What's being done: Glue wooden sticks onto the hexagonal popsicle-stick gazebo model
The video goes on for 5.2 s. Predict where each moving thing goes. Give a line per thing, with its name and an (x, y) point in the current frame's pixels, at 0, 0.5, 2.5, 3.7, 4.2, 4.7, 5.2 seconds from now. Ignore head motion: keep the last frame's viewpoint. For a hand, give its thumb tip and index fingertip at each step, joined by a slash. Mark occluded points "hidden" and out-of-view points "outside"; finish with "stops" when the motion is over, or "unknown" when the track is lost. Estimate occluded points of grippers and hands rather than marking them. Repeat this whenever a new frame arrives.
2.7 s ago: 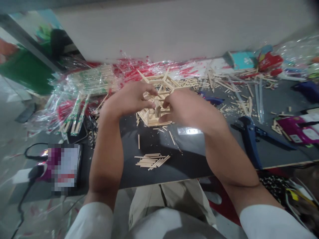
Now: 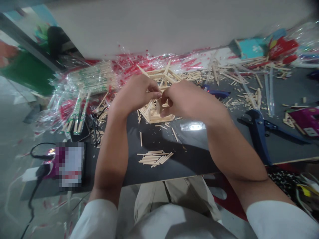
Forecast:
blue hot glue gun: (214, 94) (214, 94) (205, 93) (196, 82) (191, 83) (189, 84) (187, 86)
short wooden stick: hidden hidden hidden (192, 88) (187, 90) (185, 91) (183, 94)
left hand: (160, 95)/(158, 98) (158, 90)/(159, 95) (97, 74)/(103, 76) unknown
right hand: (166, 113)/(165, 111) (164, 113)/(163, 109) (210, 99)/(211, 90) (192, 95)/(193, 75) (192, 96)/(190, 81) stops

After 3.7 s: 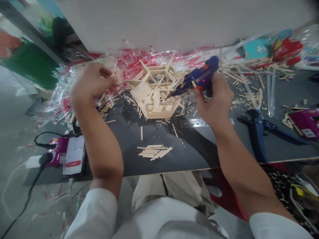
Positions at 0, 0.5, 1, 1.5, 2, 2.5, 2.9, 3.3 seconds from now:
blue hot glue gun: (198, 77) (193, 79) (191, 80) (190, 81) (192, 79) (199, 73) (196, 74) (194, 75)
short wooden stick: (194, 84) (189, 86) (187, 87) (185, 89) (187, 87) (191, 83) (187, 83) (186, 84)
right hand: (194, 91)/(196, 71) (194, 91)/(192, 76) (194, 91)/(192, 77) (192, 90)/(191, 75) (194, 90)/(191, 76) (194, 87)/(199, 73) (195, 86)/(196, 74) (195, 86)/(195, 71)

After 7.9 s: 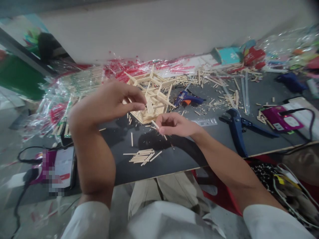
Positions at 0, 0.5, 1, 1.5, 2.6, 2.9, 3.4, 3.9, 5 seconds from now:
short wooden stick: (156, 124) (160, 121) (166, 115) (154, 107) (153, 105) stops
left hand: (146, 106)/(145, 109) (163, 119)/(164, 123) (166, 114)/(169, 117) (163, 111)/(162, 111) (147, 94)/(148, 97) (148, 95)/(148, 97) (149, 95)/(149, 98) (148, 93)/(150, 97) (154, 95)/(152, 99)
right hand: (158, 133)/(161, 130) (157, 128)/(158, 127) (163, 118)/(160, 127) (158, 115)/(162, 130) (154, 109)/(151, 122) (152, 109)/(149, 123) (151, 107)/(152, 123) stops

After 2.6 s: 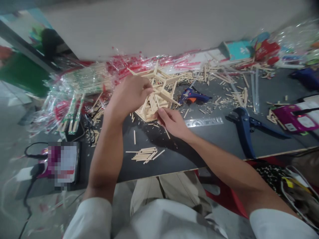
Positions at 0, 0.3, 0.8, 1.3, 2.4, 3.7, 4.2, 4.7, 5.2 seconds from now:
blue hot glue gun: (192, 95) (192, 95) (192, 95) (192, 95) (192, 95) (189, 96) (202, 78) (202, 39) (169, 67)
left hand: (150, 90)/(150, 93) (151, 92)/(151, 94) (151, 92)/(151, 95) (151, 89)/(152, 94) (157, 91)/(154, 96) (83, 78)/(82, 73) (69, 77)/(66, 69) (89, 88)/(82, 82) (109, 91)/(107, 87)
right hand: (157, 107)/(153, 120) (154, 106)/(151, 121) (153, 105)/(154, 120) (153, 103)/(155, 119) (153, 104)/(155, 119) (186, 105)/(190, 96) (199, 91)/(208, 81) (194, 63)/(197, 54) (176, 78)/(177, 73)

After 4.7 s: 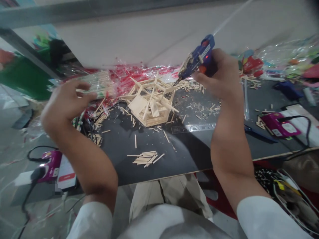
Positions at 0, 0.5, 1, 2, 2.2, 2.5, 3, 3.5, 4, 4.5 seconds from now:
blue hot glue gun: (198, 58) (171, 79) (169, 81) (168, 81) (168, 80) (172, 71) (171, 71) (172, 72) (170, 71) (181, 63)
short wooden stick: hidden (169, 84) (169, 85) (168, 86) (168, 85) (172, 76) (171, 77) (170, 79) (168, 78) (179, 68)
left hand: (97, 95)/(91, 89) (116, 98)/(113, 94) (118, 100)/(114, 97) (118, 102)/(114, 99) (119, 102)/(114, 98) (123, 104)/(120, 98) (122, 103)/(121, 98) (124, 103)/(120, 100) (124, 106)/(121, 102) (123, 103)/(119, 100)
right hand: (192, 76)/(195, 68) (176, 88)/(177, 84) (176, 88)/(174, 84) (174, 89)/(174, 85) (177, 87)/(173, 83) (179, 78)/(176, 71) (177, 79)/(174, 70) (177, 80)/(174, 70) (176, 78)/(172, 69) (179, 78)/(182, 62)

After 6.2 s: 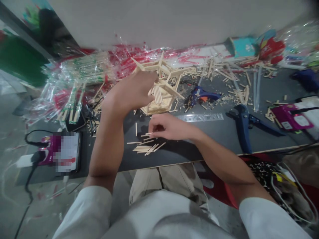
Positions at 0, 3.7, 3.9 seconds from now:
short wooden stick: (149, 134) (162, 94) (163, 95)
right hand: (151, 136)/(154, 136) (163, 94)/(161, 109) (166, 93)/(161, 110)

